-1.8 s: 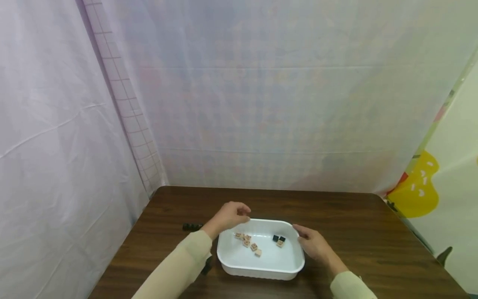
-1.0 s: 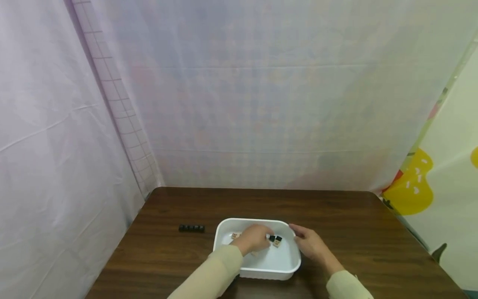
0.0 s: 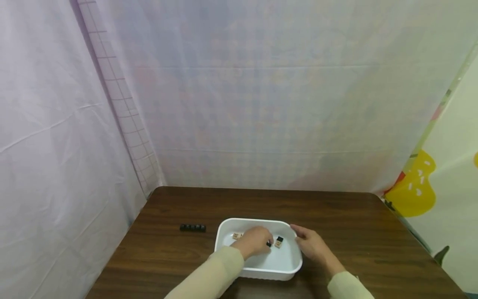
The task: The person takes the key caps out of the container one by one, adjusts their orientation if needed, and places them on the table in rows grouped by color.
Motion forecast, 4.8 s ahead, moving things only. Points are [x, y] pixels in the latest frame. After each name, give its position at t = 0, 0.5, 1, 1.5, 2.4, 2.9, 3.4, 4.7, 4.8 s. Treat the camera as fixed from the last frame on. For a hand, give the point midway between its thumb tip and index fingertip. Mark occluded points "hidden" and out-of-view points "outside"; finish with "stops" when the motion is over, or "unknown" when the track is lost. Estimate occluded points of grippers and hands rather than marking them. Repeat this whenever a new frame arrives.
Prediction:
black key cap: [269, 244] [265, 239] [258, 228] [248, 220] [196, 212] [178, 218] [176, 225] hidden hidden
left hand: [277, 244] [273, 238] [267, 228] [255, 220] [205, 211] [186, 217] [184, 224] [210, 211] [218, 210]

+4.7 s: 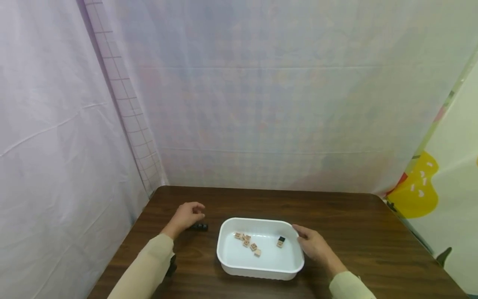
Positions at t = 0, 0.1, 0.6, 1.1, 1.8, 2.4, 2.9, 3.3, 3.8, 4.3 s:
black key cap: [282, 238] [282, 238] [282, 238] [282, 238] [280, 241] [283, 242] [281, 240] [274, 232] [263, 224] [245, 216]
left hand: [212, 210] [220, 209] [258, 217] [281, 231] [282, 237] [287, 244] [285, 242] [282, 234] [270, 224] [253, 215]

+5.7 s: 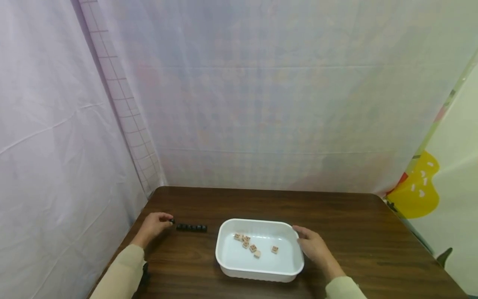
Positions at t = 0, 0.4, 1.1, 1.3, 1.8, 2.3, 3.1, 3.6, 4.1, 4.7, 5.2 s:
beige key cap: [257, 254] [257, 254] [257, 254] [257, 254] [257, 254] [257, 254] [260, 253] [256, 241] [236, 227] [203, 230] [202, 243]
left hand: [181, 219] [180, 223] [183, 221] [188, 215] [220, 211] [258, 232] [267, 252] [263, 240] [244, 225] [214, 228] [212, 241]

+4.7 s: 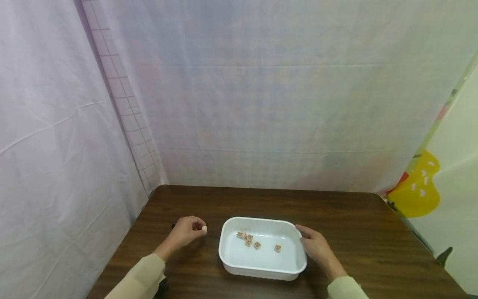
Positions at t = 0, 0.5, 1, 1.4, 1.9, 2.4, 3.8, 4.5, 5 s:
beige key cap: [204, 228] [202, 241] stops
beige key cap: [257, 245] [257, 245] [257, 245] [257, 245] [257, 245] [257, 245] [253, 238] [244, 232] [226, 223]
left hand: [214, 227] [212, 240] [212, 241] [212, 238] [229, 226] [256, 231] [262, 239] [252, 231] [235, 221]

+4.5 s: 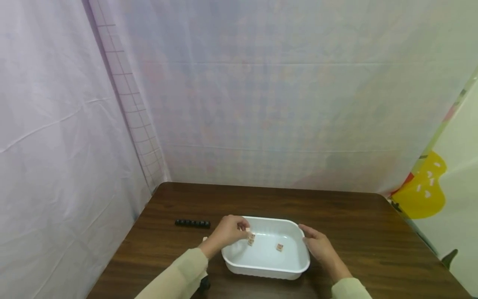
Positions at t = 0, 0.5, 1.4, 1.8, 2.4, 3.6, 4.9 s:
beige key cap: [248, 230] [229, 221] [199, 234] [199, 239] [201, 240] hidden [201, 240]
left hand: [255, 230] [239, 219] [207, 233] [206, 239] [207, 239] [241, 225] [288, 248]

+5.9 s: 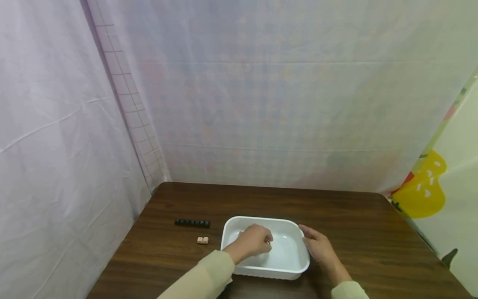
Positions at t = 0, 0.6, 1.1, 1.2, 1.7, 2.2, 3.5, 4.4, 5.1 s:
beige key cap: [268, 242] [257, 229] [232, 218] [226, 217] [199, 224] [193, 236] [194, 240] stops
left hand: [276, 242] [264, 228] [242, 216] [236, 215] [208, 222] [201, 235] [202, 237] [234, 221] [260, 231]

